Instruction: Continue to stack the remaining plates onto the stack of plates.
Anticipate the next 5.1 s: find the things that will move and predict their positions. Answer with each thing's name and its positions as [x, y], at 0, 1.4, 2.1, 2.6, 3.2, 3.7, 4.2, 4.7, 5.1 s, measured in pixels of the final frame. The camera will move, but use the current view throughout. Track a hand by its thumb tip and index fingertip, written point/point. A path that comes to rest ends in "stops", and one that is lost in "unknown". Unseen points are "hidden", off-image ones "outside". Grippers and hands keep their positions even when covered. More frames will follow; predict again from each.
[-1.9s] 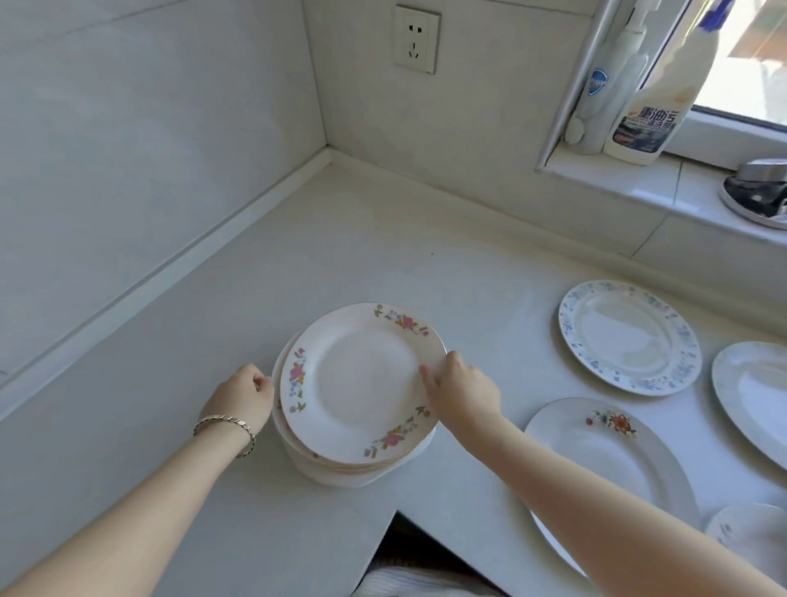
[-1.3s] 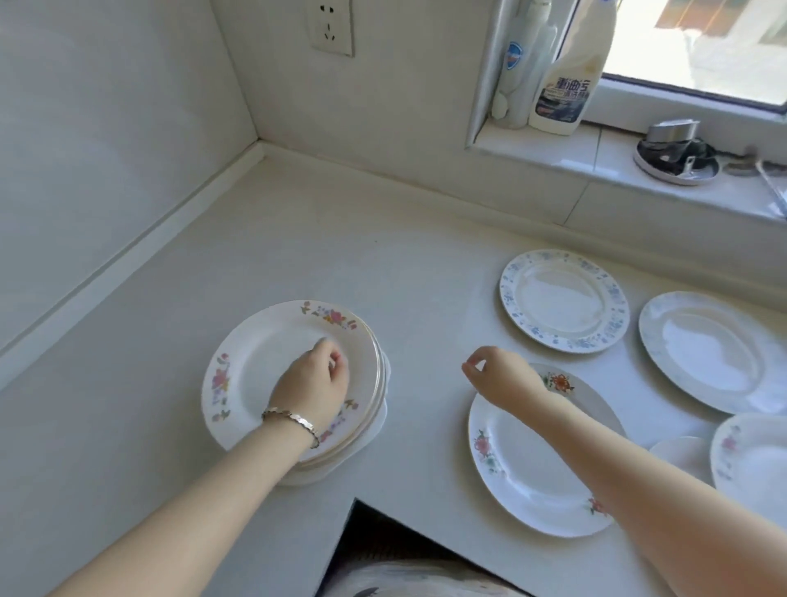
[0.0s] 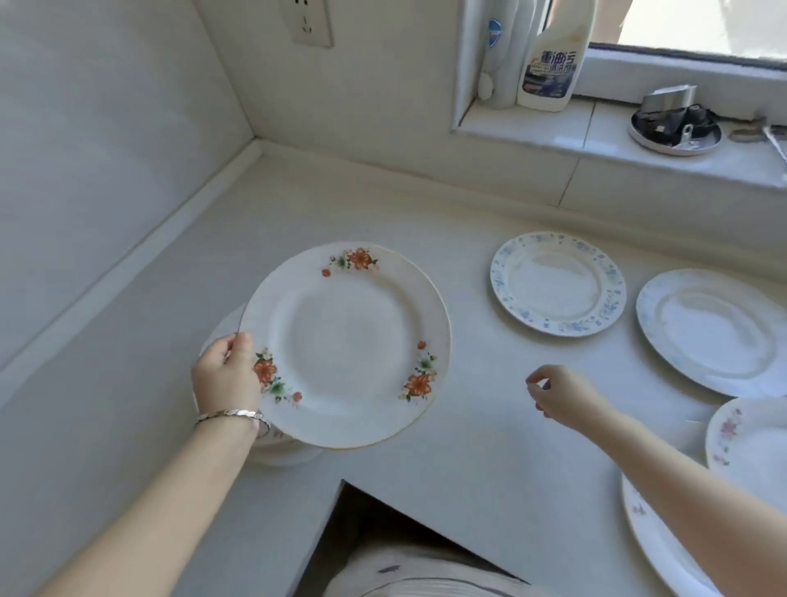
white plate with red-orange flowers: [346, 345] [282, 366] [248, 371] [248, 371] [248, 371] [248, 371] hidden hidden hidden
white plate with blue floral rim: [557, 283] [557, 283] [557, 283] [551, 282] [345, 312] [274, 366] [245, 369] stops
left hand: [245, 333]/[258, 342] [211, 372]/[181, 393] [445, 311]/[443, 317] [409, 302]/[411, 307] [198, 348]/[207, 347] [164, 384]/[176, 380] [164, 355]/[175, 346] [450, 339]/[454, 341] [584, 386]/[583, 392]
right hand: [530, 385]/[524, 385] [467, 402]/[466, 401] [577, 328]/[571, 343] [576, 323]/[578, 319] [417, 326]/[411, 324] [359, 362]/[360, 352] [348, 350]/[371, 336] [570, 409]/[566, 404] outside

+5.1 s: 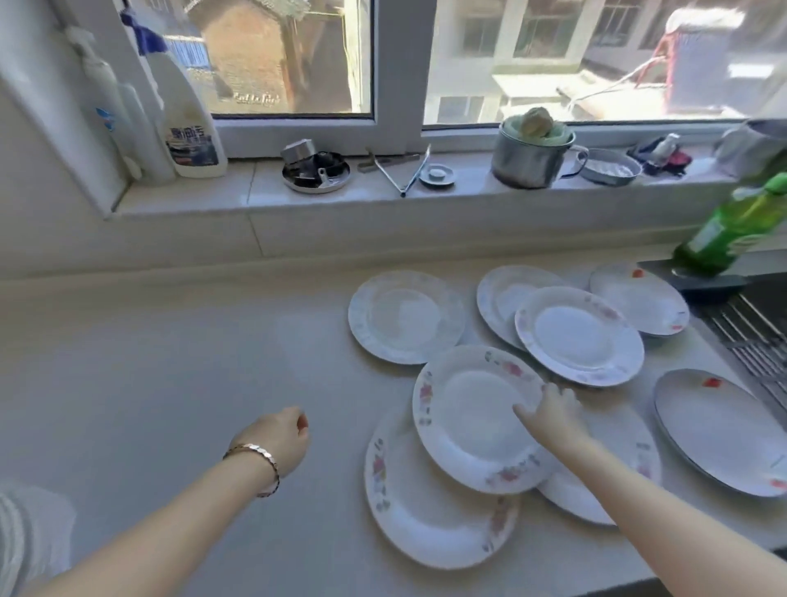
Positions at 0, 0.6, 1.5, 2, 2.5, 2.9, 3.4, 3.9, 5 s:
white plate with pink flowers: [484, 417] [489, 417] outside outside outside stops
white plate with pink flowers: [433, 499] [433, 499] [433, 499] [433, 499] [433, 499] [433, 499] [433, 499] [430, 467] outside
left hand: [299, 424]/[302, 430] [301, 432]/[304, 429] outside outside outside [85, 476]/[87, 485] [234, 463]/[241, 473] [208, 471]/[218, 478] outside
right hand: [515, 405]/[548, 389] [530, 378]/[543, 391] [61, 438]/[69, 455] outside outside/[11, 520] [308, 439]/[312, 430] [437, 423]/[461, 412] [421, 398]/[443, 392] outside

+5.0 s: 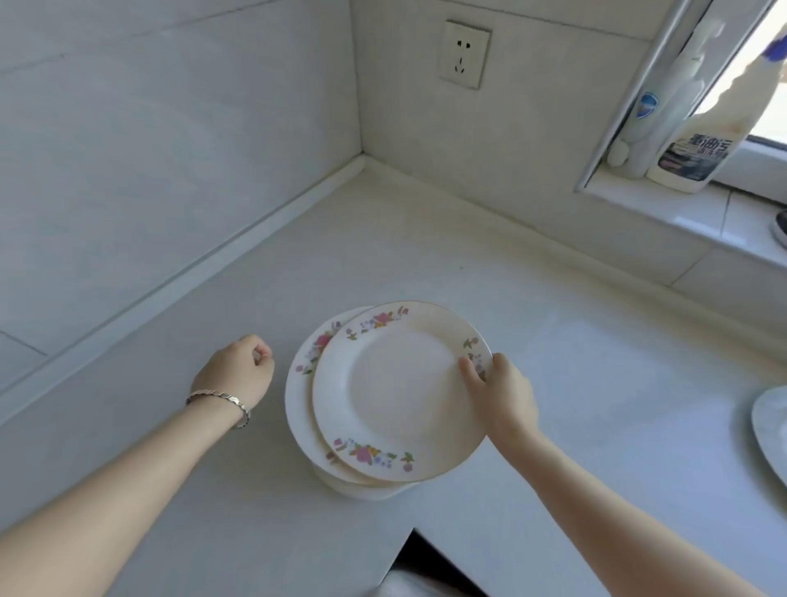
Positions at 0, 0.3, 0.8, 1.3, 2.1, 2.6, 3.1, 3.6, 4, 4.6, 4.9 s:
white plate with pink flowers: [403, 390] [380, 395] [379, 383] [379, 383] [379, 383] [379, 383] [379, 383] hidden hidden hidden hidden
white plate with pale blue patterned rim: [773, 431] [773, 431] [773, 431] [773, 431] [771, 447] [685, 406] [403, 354] [372, 385] [374, 385] [367, 378] [367, 378]
left hand: [261, 354]/[270, 358] [258, 359]/[267, 360] [334, 331]/[341, 330] [661, 465]/[670, 471] outside [669, 432]/[690, 438] [346, 399]/[355, 396] [298, 416]/[304, 413] [295, 389]/[281, 410] [365, 355]/[351, 324] [592, 426]/[593, 427]
right hand: [468, 358]/[483, 383] [443, 365]/[459, 370] [489, 374]/[490, 383] outside outside outside [560, 450]/[562, 458] [515, 423]/[512, 432] [508, 428]/[506, 436] [529, 449]/[526, 456] [648, 501]/[640, 504]

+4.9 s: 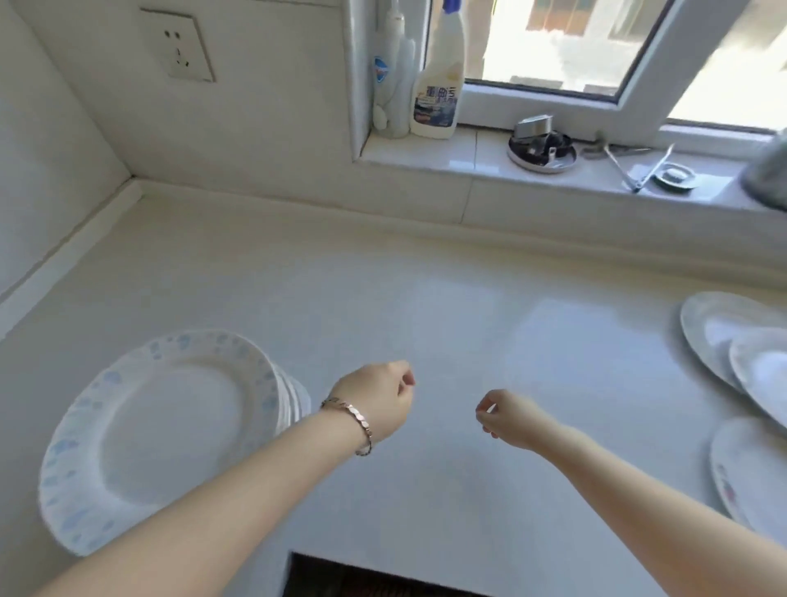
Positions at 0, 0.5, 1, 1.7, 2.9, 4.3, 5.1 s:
small white plate with pink flowers: [765, 372] [765, 372] outside [600, 348] [178, 436] hidden hidden
white plate with pink flowers: [756, 480] [756, 480] [756, 480] [756, 480] [756, 480] [756, 480] [773, 462]
left hand: [404, 377]/[412, 376] [596, 398]/[606, 409] [628, 407]/[649, 417] [443, 356]/[465, 361] [0, 447]/[23, 426] [654, 444]/[676, 455] [722, 402]/[752, 425]
right hand: [482, 413]/[477, 419] outside outside [676, 367]/[675, 359] [257, 393]/[287, 383] outside outside

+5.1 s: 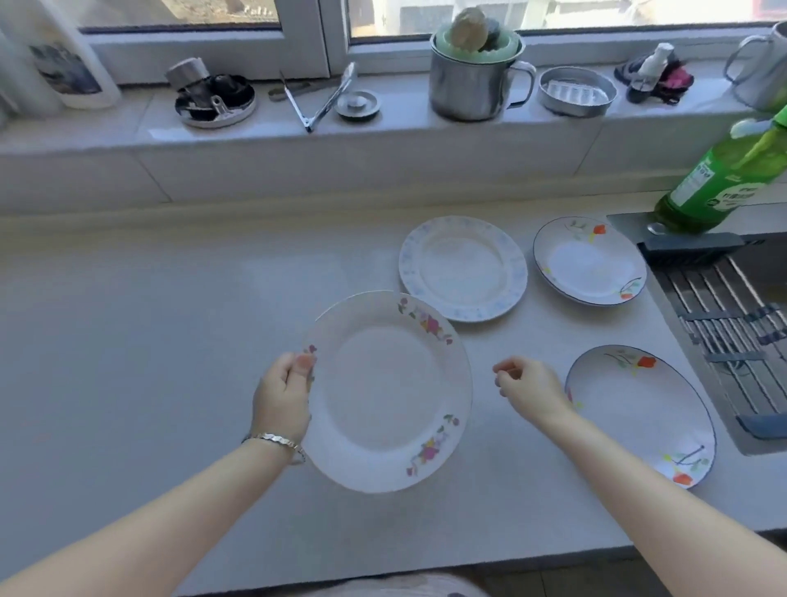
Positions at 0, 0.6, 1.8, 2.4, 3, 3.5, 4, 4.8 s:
white plate with pink flowers: [381, 391] outside outside outside stops
white plate with pale blue patterned rim: [462, 268] [462, 268] [462, 268] [462, 268] [462, 268] [462, 268] [456, 268] outside
left hand: [304, 351]/[320, 369] outside outside outside [129, 384]/[150, 387] [312, 350]/[319, 353] [281, 353]/[293, 357] outside
right hand: [504, 377]/[489, 373] [164, 396]/[148, 402] outside [20, 446]/[10, 457] [286, 397]/[275, 404] [505, 335]/[504, 341] [481, 304]/[485, 298] [39, 371]/[30, 359]

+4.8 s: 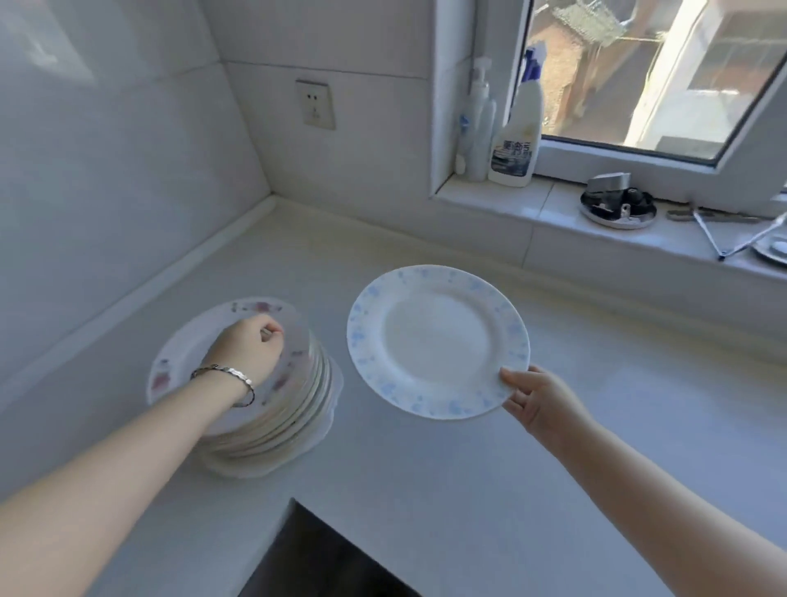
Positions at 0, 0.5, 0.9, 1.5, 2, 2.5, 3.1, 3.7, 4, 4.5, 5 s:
white plate with pale blue patterned rim: [438, 341] [259, 350] [249, 353] [235, 370] [228, 366] stops
dark-rimmed plate with orange tulips: outside outside outside outside outside outside outside outside [660, 441] [344, 341] [237, 356]
left hand: [271, 335]/[283, 341] [123, 367]/[132, 369] [129, 360]/[147, 353] [111, 359]/[129, 352] [335, 341]/[343, 347] [632, 482]/[639, 499] outside [677, 495]/[697, 518] [508, 405]/[516, 416] [193, 332]/[208, 334] [105, 355]/[121, 353]
right hand: [495, 378]/[495, 366] [306, 359]/[306, 349] [300, 345]/[311, 350] [272, 356]/[297, 334] [449, 404]/[437, 401] outside outside outside outside [393, 313]/[389, 338] [277, 317]/[275, 339]

